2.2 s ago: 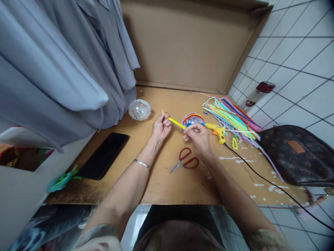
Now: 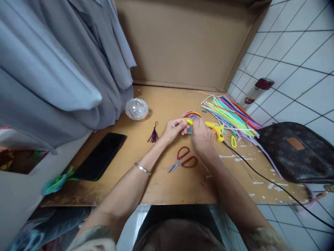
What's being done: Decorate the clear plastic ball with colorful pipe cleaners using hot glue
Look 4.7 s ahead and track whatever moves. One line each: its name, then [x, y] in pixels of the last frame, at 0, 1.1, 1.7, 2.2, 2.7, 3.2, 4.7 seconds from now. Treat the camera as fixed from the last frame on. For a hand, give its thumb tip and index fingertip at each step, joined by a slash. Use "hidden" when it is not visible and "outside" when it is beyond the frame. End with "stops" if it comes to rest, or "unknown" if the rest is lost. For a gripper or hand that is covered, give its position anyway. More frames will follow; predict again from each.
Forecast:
left hand: [190, 123]/[191, 126] [184, 115]/[182, 121] [183, 118]/[181, 121] stops
right hand: [194, 125]/[191, 126] [192, 121]/[191, 120] [190, 125]/[189, 119] [190, 125]/[189, 120] [190, 125]/[189, 121] [191, 125]/[189, 121] [192, 122]/[192, 121]

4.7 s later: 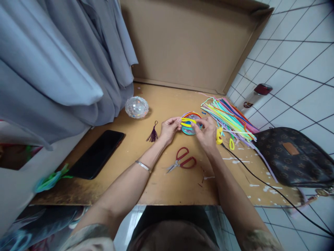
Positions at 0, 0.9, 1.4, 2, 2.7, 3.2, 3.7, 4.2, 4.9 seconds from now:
yellow pipe cleaner: [188, 122] [182, 130] [170, 126] [172, 129] [175, 133] [177, 141] [174, 142] [175, 145] [164, 125]
red-handled scissors: [181, 161] [181, 161] [178, 161] [179, 139] [185, 141] [187, 140] [185, 140] [187, 140] [183, 141]
left hand: [184, 120]/[181, 120] [189, 118]/[188, 122] [176, 121]/[174, 128] unknown
right hand: [192, 123]/[192, 122] [186, 123]/[188, 131] [183, 163]/[176, 161] [177, 132]/[173, 137] [182, 134]/[178, 142] [188, 131]/[179, 140] [186, 135]/[180, 140] [185, 135]/[181, 139] [177, 146]/[182, 139]

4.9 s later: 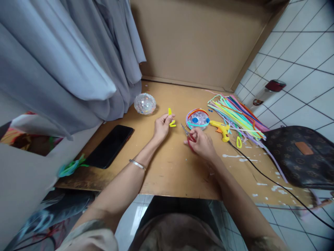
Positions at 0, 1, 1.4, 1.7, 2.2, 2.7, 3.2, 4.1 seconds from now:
yellow pipe cleaner: [171, 121] [188, 133] [186, 134] [186, 132] [197, 128] [191, 132] [189, 133] [188, 132]
red-handled scissors: [190, 137] [187, 152] stops
left hand: [174, 115]/[175, 118] [190, 127]/[188, 134] [188, 122]/[185, 130] [190, 126]/[185, 133] [169, 113]/[164, 109] [187, 119]/[186, 124] [188, 121]/[185, 125] [192, 123]/[191, 127]
right hand: [184, 141]/[189, 135] [185, 136]/[182, 136] [188, 134]/[186, 130] [186, 134]/[183, 136] [199, 125]/[198, 128] [193, 128]/[193, 131] [193, 130]/[193, 131] [189, 133]/[191, 135]

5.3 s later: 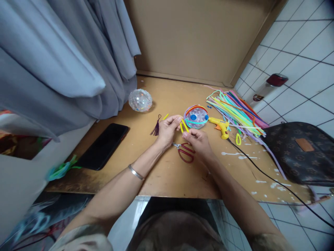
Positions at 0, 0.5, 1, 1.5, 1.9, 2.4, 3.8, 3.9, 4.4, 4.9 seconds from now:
yellow pipe cleaner: [184, 126] [183, 127] [185, 130] [189, 132] [188, 132] [189, 133] [185, 125] [185, 125] [188, 136] [187, 137]
left hand: [185, 118]/[183, 120] [185, 117]/[182, 119] [188, 119]/[185, 122] [194, 126]/[192, 126] [193, 125]/[190, 125] [193, 126]/[191, 126] [185, 116]/[180, 118] [185, 115]/[181, 119] [195, 126]/[190, 130] [195, 130]/[190, 133]
right hand: [182, 132]/[186, 140] [183, 132]/[183, 141] [189, 129]/[190, 134] [190, 127]/[192, 131] [189, 127]/[192, 131] [190, 128]/[192, 132] [187, 131]/[190, 136] [187, 131]/[189, 136] [192, 127]/[192, 128] [192, 127]/[192, 130]

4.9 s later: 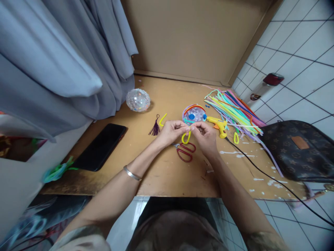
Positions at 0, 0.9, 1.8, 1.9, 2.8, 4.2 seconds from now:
yellow pipe cleaner: [186, 137] [188, 134] [180, 125] [180, 125] [182, 124] [183, 124]
yellow hot glue gun: [220, 125] [220, 125] [218, 122] [218, 122] [216, 113] [210, 115]
left hand: [193, 129]/[188, 133] [197, 130]/[190, 132] [187, 121]/[181, 122] [186, 120]/[180, 121] stops
right hand: [190, 127]/[191, 129] [194, 124]/[194, 130] [214, 123]/[225, 125] [213, 124]/[225, 126] [211, 118]/[216, 118] [206, 122]/[210, 119]

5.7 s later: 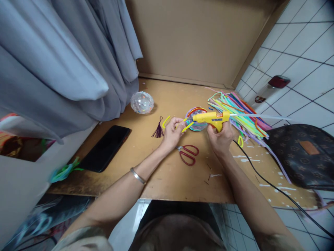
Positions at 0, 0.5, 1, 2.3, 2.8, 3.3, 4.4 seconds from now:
yellow hot glue gun: [213, 118] [214, 118] [215, 118] [235, 113] [224, 122] [224, 126] [224, 126]
left hand: [187, 121]/[183, 125] [187, 121]/[183, 125] [188, 121]/[183, 124] [188, 121]/[183, 125] [188, 121]/[183, 125] [188, 123]/[184, 126] [194, 128]/[193, 128]
right hand: [210, 125]/[214, 122] [211, 125]/[215, 122] [211, 125]/[214, 123] [226, 118]/[231, 121] [222, 127]/[225, 128] [194, 128]/[191, 128] [193, 129]/[193, 130]

